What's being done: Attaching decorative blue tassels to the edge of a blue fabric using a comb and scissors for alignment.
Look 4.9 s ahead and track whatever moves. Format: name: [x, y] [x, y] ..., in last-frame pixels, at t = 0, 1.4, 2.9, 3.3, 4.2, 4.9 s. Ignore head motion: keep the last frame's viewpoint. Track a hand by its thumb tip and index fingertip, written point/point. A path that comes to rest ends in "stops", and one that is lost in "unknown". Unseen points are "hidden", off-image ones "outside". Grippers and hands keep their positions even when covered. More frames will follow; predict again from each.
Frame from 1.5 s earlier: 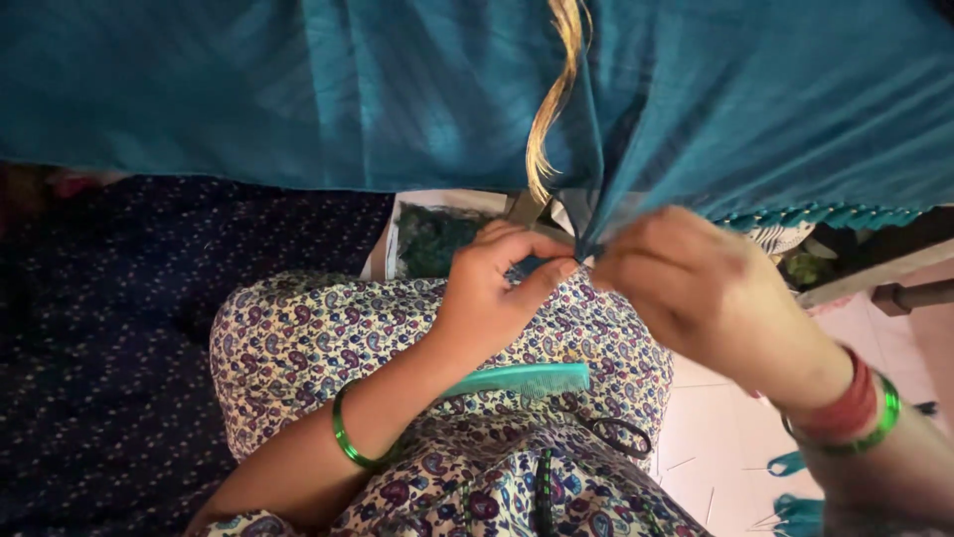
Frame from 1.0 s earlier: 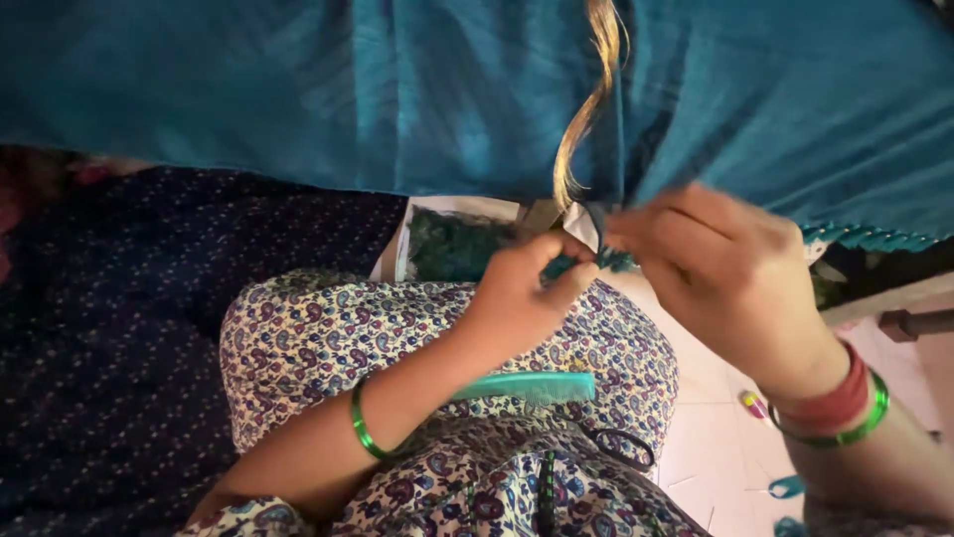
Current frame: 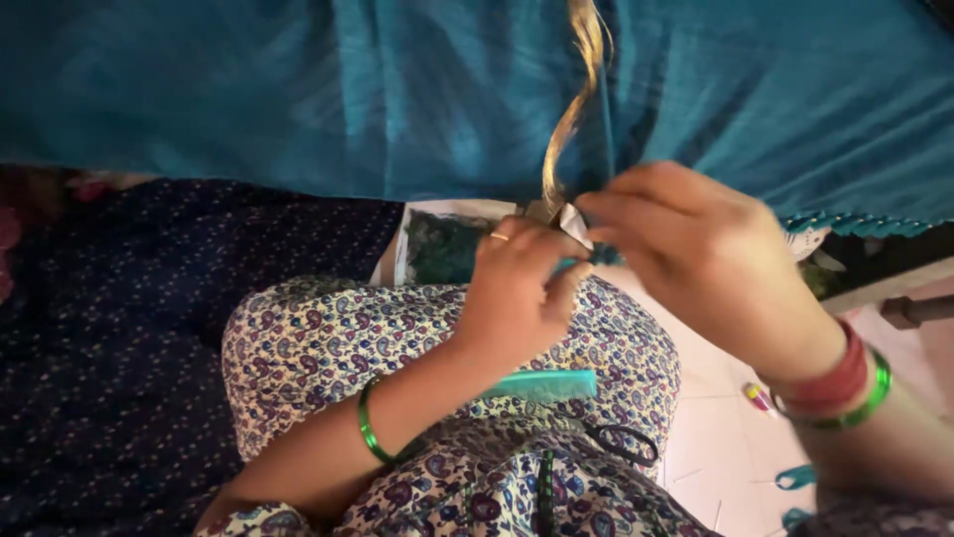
left hand: [578, 269]/[580, 253] [548, 243]/[550, 247] [578, 295]/[569, 289] [578, 293]/[583, 280] [579, 284]/[574, 282] [581, 308]/[576, 300]
right hand: [615, 251]/[586, 236] [595, 267]/[594, 270] [593, 264]/[597, 260] [631, 307]/[603, 282] [608, 268]/[607, 250] [630, 242]/[637, 236]

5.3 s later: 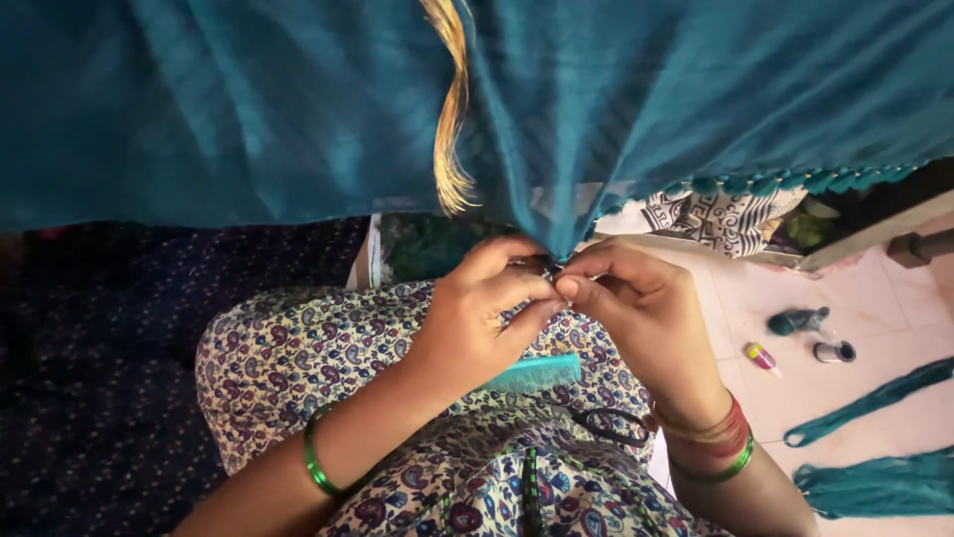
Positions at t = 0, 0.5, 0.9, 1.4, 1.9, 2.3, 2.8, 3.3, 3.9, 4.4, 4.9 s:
blue fabric with tassel edge: [447, 110] [429, 105] [427, 108] [423, 99] [414, 96] [418, 97] [427, 94] [449, 99] [446, 107] [427, 106] [434, 112]
left hand: [557, 308]/[553, 290] [522, 281]/[535, 248] [514, 271]/[514, 258] [507, 247]/[498, 249] [549, 273]/[547, 261] [536, 258]/[532, 255] [545, 264]/[535, 257] [554, 268]/[549, 255] [528, 251]/[514, 245] [524, 270]/[516, 268] [514, 293]/[508, 288]
right hand: [567, 292]/[565, 281] [574, 275]/[574, 270] [569, 274]/[573, 263] [583, 278]/[553, 263] [572, 266]/[566, 257] [557, 244]/[561, 230] [579, 252]/[576, 236] [588, 264]/[597, 242] [595, 260]/[596, 256] [578, 273]/[579, 270] [565, 424]/[554, 408]

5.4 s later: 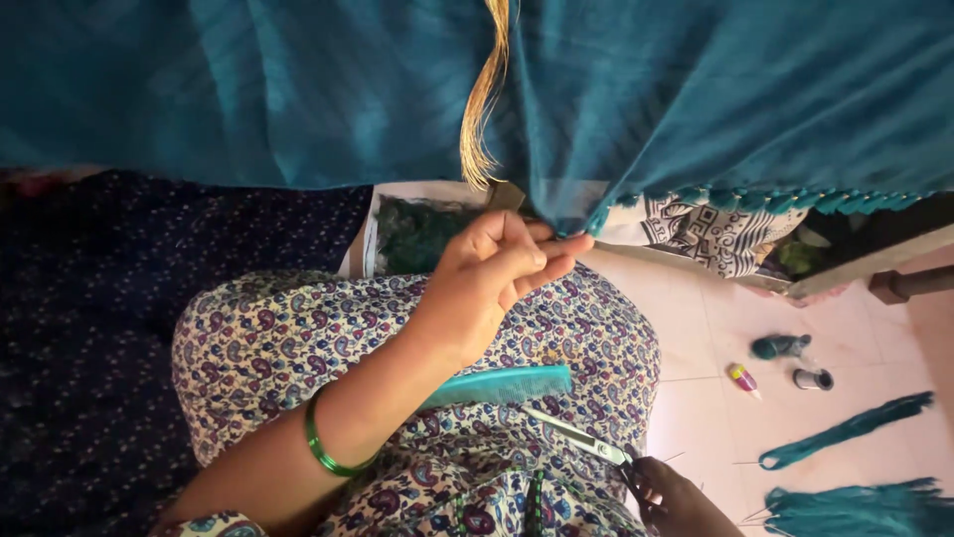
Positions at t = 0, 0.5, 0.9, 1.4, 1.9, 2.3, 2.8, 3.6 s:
blue fabric with tassel edge: [447, 95] [440, 92] [431, 95] [443, 105] [451, 111] [451, 98] [484, 89] [518, 103]
black-handled scissors: [611, 453] [642, 394] [661, 382] [707, 330] [647, 287] [645, 307] [588, 410] [571, 418]
left hand: [536, 247]/[525, 259] [518, 256]/[511, 262] [515, 234]/[496, 209] [537, 254]/[549, 257] [541, 265]/[550, 261] [538, 263]/[543, 262] [562, 275]/[545, 265] [445, 201]/[486, 168]
right hand: [655, 496]/[637, 461] [670, 465]/[659, 439] [674, 437]/[681, 420] [716, 417]/[757, 374] [663, 376]/[705, 321] [659, 387]/[703, 352] [600, 471]/[618, 441] [707, 233]/[647, 183]

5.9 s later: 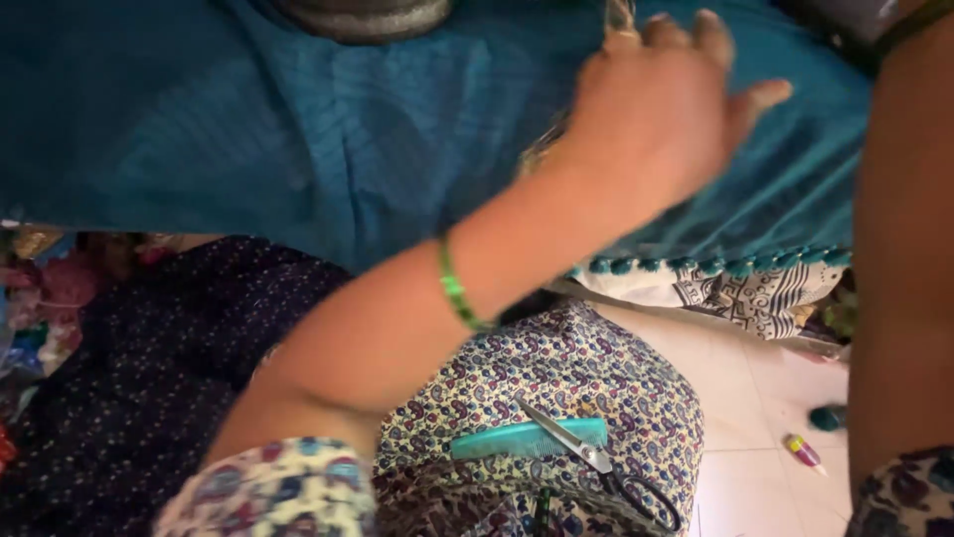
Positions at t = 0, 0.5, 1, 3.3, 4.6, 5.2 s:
blue fabric with tassel edge: [462, 134] [462, 134] [462, 134] [462, 134] [511, 228] [486, 222]
bundle of gold threads: [581, 97] [656, 81] [661, 144] hidden [667, 180] hidden
left hand: [770, 92]/[691, 17] [779, 171]/[740, 130] [136, 317]/[143, 312] unknown

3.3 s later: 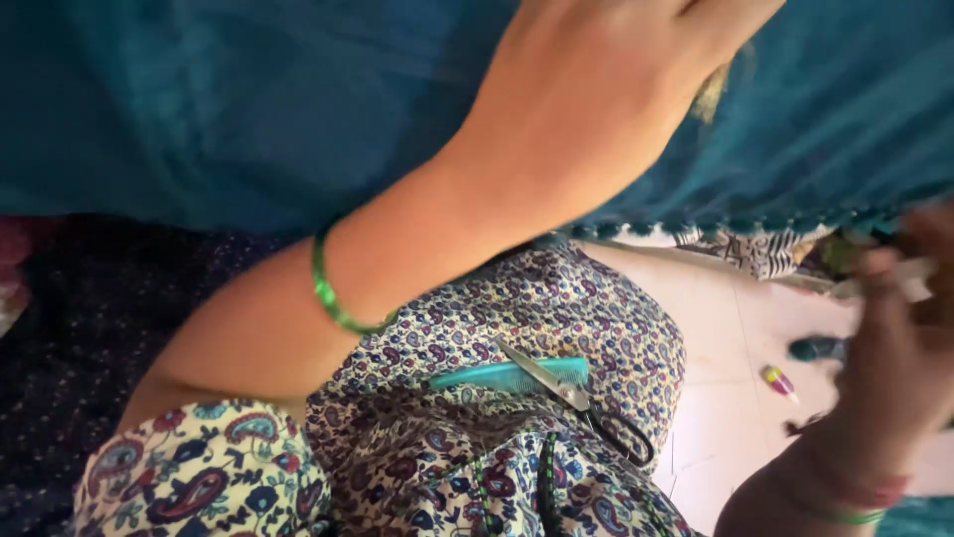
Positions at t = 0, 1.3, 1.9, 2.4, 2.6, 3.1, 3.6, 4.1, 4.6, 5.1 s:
blue fabric with tassel edge: [417, 112] [507, 146] [479, 144] [505, 100] stops
teal thread strand with needle: hidden hidden hidden hidden hidden outside outside outside [942, 481] [887, 436]
right hand: [873, 257]/[906, 237] [645, 284]/[635, 289] [800, 432]/[807, 433] [672, 455]/[684, 449] [723, 460]/[740, 459] [813, 488]/[812, 493] [823, 497]/[841, 499] outside unknown

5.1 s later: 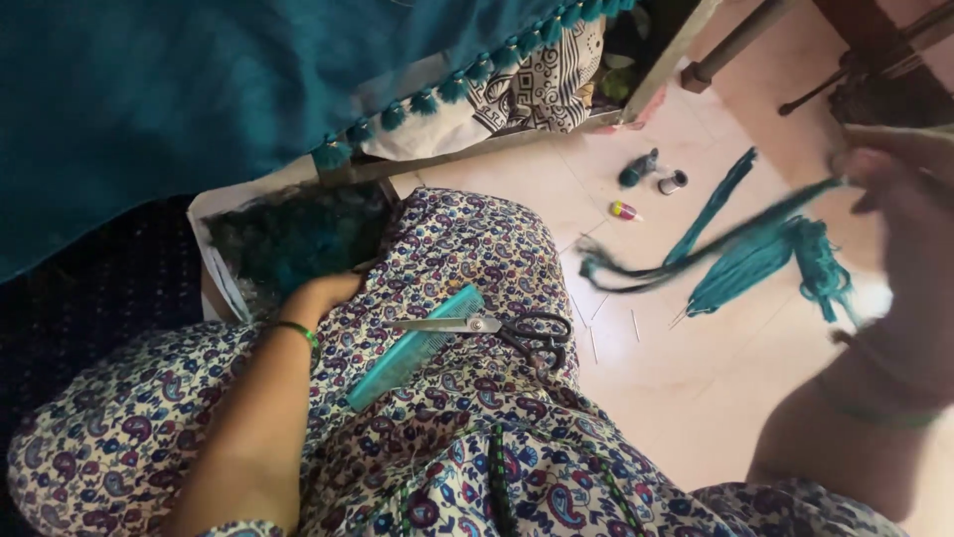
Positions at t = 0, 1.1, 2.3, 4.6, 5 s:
teal thread strand with needle: [723, 242] [562, 230] [571, 131] [453, 216] [269, 282]
left hand: [383, 279]/[384, 283] [433, 245]/[438, 221] [426, 273]/[422, 252] [381, 245]/[391, 213] [262, 217]/[292, 207]
right hand: [860, 193]/[847, 171] [617, 188]/[623, 161] [717, 27]/[687, 10] [535, 173]/[542, 136] [467, 240]/[451, 233]

